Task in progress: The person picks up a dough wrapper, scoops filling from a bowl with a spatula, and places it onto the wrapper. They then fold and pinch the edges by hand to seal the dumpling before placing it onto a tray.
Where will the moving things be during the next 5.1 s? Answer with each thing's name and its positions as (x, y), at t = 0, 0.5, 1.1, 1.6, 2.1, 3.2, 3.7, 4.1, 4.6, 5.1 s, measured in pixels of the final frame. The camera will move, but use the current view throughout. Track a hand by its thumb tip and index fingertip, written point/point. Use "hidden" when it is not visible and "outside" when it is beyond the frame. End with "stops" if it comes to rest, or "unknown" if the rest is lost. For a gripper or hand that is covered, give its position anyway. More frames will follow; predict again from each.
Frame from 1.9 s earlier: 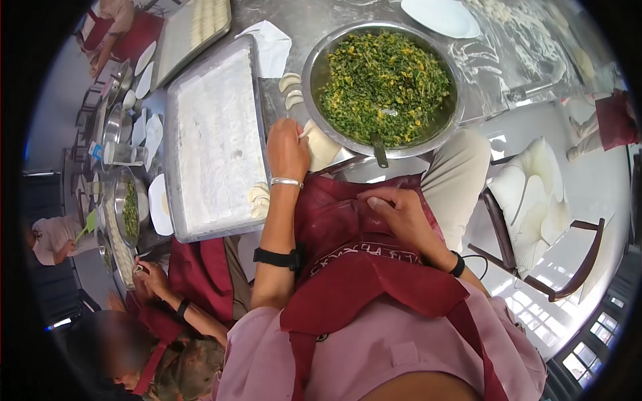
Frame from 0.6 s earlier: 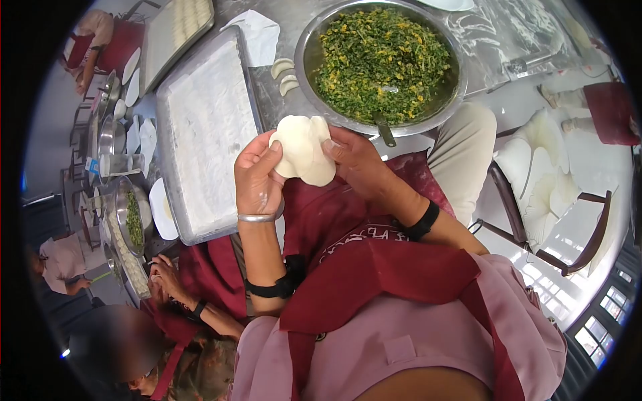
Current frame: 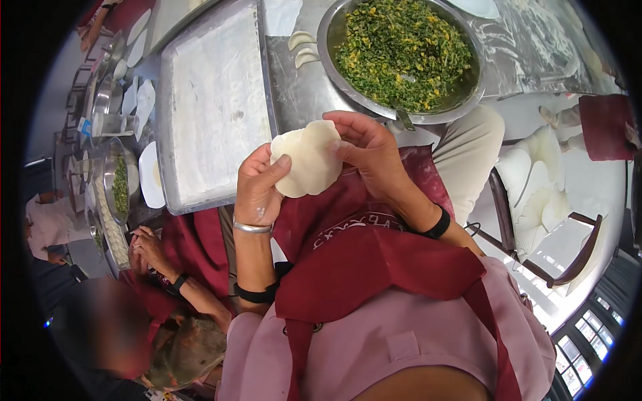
dough wrapper (dumpling): (306, 158) (294, 168) (273, 166) (281, 166) (342, 159) (365, 160) (374, 159) (392, 166) (377, 179) (371, 178)
round dough wrapper: hidden hidden (349, 204) (319, 94) stops
round dough wrapper: hidden hidden hidden hidden hidden hidden (352, 154) (340, 142) (329, 111) (329, 111)
left hand: (286, 156)/(293, 143) (277, 154)/(287, 147) (251, 156)/(261, 147) (262, 164)/(270, 147) (314, 153)/(318, 139) (349, 156)/(351, 150) (337, 144)/(349, 143) (328, 133)/(327, 127) (364, 156)/(366, 144) (353, 166)/(355, 145)
right hand: (329, 144)/(326, 120) (330, 162)/(323, 150) (358, 185)/(350, 180) (340, 129)/(329, 129) (355, 148)/(344, 142) (370, 154)/(364, 147) (384, 149)/(371, 144) (403, 153)/(389, 147) (389, 165)/(372, 157) (383, 161)/(372, 161)

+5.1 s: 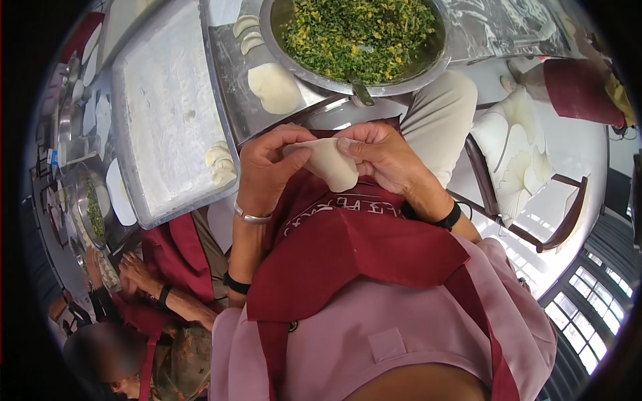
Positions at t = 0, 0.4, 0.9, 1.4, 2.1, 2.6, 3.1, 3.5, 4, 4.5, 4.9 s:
dough wrapper (dumpling): (332, 162) (324, 152) (319, 158) (318, 157) (317, 147) (317, 147) (317, 141) (307, 144) (319, 158) (332, 145) (316, 144)
round dough wrapper: hidden hidden hidden hidden (305, 135) (299, 133) (279, 126) (296, 139) (312, 158) (307, 160) (278, 165)
left hand: (310, 153)/(309, 129) (313, 152)/(310, 137) (306, 149)/(313, 140) (305, 145)/(310, 143) (273, 128)/(298, 124) (287, 136)/(293, 130) (258, 133)/(265, 122) (278, 140)/(275, 129) (311, 155)/(308, 142) (303, 162)/(299, 153) (254, 165)/(259, 147)
right hand: (343, 142)/(332, 144) (327, 143)/(320, 139) (325, 151)/(317, 146) (324, 151)/(316, 146) (336, 145)/(329, 138) (330, 144)/(331, 141) (343, 125)/(336, 127) (319, 150)/(324, 147) (328, 145)/(328, 141) (346, 129)/(338, 130) (332, 119)/(319, 123)

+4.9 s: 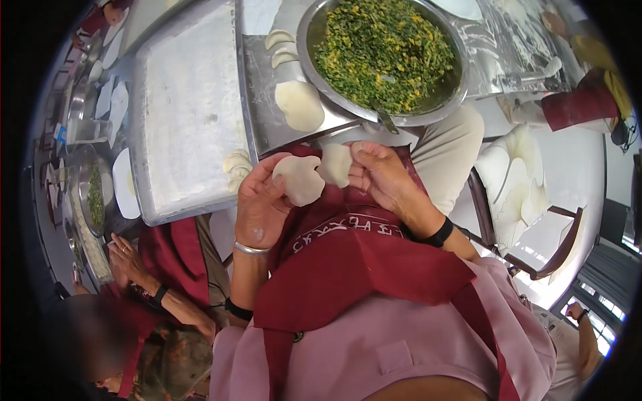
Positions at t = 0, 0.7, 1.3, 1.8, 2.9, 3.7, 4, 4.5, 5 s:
dough wrapper (dumpling): (336, 164) (333, 166) (338, 158) (338, 163) (320, 107) (342, 73) (350, 65) (364, 77) (365, 87)
round dough wrapper: (298, 179) (276, 97) stops
flat metal spatula: (385, 119) (385, 119) (385, 119) (385, 119) (396, 67) (406, 56) (390, 72) (408, 80) (404, 89)
left hand: (281, 176)/(286, 160) (319, 164)/(321, 150) (303, 140)/(336, 140) (325, 152)/(341, 143) (307, 99)/(319, 84) (307, 51)/(339, 46) (314, 39)/(346, 34) (327, 47)/(361, 46) (329, 61)/(366, 61)
right hand: (354, 143)/(341, 145) (350, 156)/(346, 147) (352, 161)/(344, 148) (380, 182)/(372, 161) (418, 56)/(413, 60) (445, 56)/(435, 53) (419, 92)/(418, 78) (459, 84)/(448, 76) (456, 85)/(446, 80)

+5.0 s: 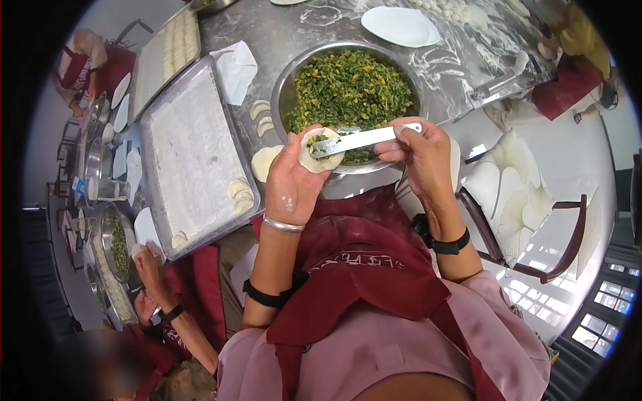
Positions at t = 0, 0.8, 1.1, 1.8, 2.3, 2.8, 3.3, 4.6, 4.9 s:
dough wrapper (dumpling): (321, 149) (319, 159) (299, 155) (325, 162) (325, 163) (318, 150) (315, 145) (319, 156) (322, 156)
left hand: (288, 135)/(320, 126) (287, 141)/(319, 134) (265, 143)/(295, 134) (289, 145)/(321, 135) (340, 166)/(337, 138) (312, 151)/(317, 129) (307, 153)/(302, 128) (322, 159)/(319, 135) (318, 158)/(318, 137)
right hand: (400, 126)/(391, 123) (394, 128)/(388, 126) (392, 145)/(388, 138) (351, 177)/(338, 162) (339, 161)/(336, 144) (331, 151)/(331, 122) (332, 151)/(332, 134) (334, 156)/(333, 142) (334, 156)/(333, 140)

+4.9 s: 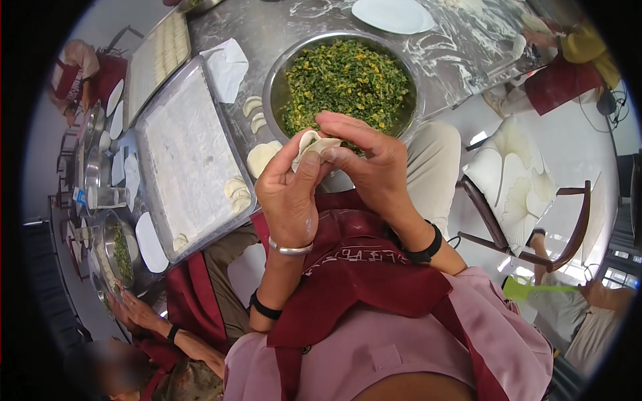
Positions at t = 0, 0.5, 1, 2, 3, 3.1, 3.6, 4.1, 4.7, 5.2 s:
dough wrapper (dumpling): (314, 149) (316, 160) (312, 154) (315, 158) (317, 161) (315, 160) (324, 165) (324, 165) (333, 174) (310, 185)
left hand: (310, 152)/(309, 131) (315, 162)/(316, 137) (312, 164)/(306, 132) (317, 161)/(314, 132) (318, 167)/(314, 136) (322, 165)/(315, 133) (329, 177)/(329, 140) (327, 179)/(319, 137) (332, 195)/(329, 150) (311, 196)/(304, 161)
right hand: (327, 150)/(325, 132) (332, 162)/(324, 140) (332, 146)/(325, 133) (325, 158)/(321, 132) (323, 161)/(320, 144) (322, 160)/(319, 148) (325, 173)/(316, 147) (321, 169)/(321, 157) (320, 186)/(303, 163) (296, 201)/(285, 183)

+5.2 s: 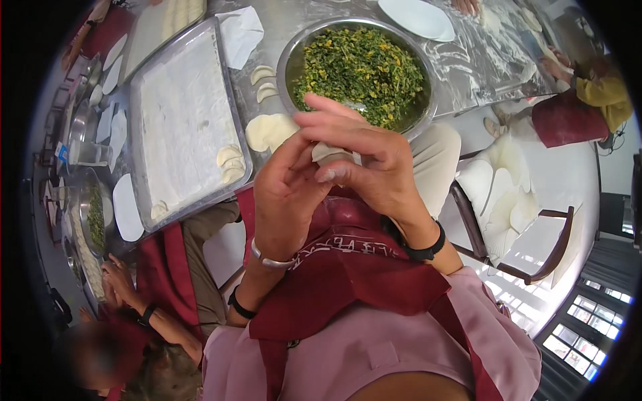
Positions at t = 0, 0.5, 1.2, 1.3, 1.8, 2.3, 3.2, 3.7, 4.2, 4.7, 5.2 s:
dough wrapper (dumpling): (333, 155) (308, 152) (304, 150) (303, 152) (309, 150) (314, 152) (323, 174) (315, 149) (324, 160) (330, 162) (336, 163)
left hand: (331, 169)/(327, 130) (316, 167)/(310, 130) (276, 155)/(299, 124) (277, 154)/(297, 121) (281, 150)/(306, 117) (279, 144)/(318, 121) (286, 145)/(330, 140) (323, 160)/(322, 126) (325, 162)/(328, 131) (330, 173)/(337, 147) (337, 168)/(340, 133)
right hand: (317, 169)/(310, 148) (299, 157)/(290, 126) (289, 158)/(280, 108) (298, 160)/(291, 106) (314, 149)/(312, 123) (318, 153)/(311, 122) (327, 179)/(318, 165) (324, 154)/(323, 138) (325, 156)/(322, 142) (326, 165)/(326, 150) (455, 90)/(456, 78)

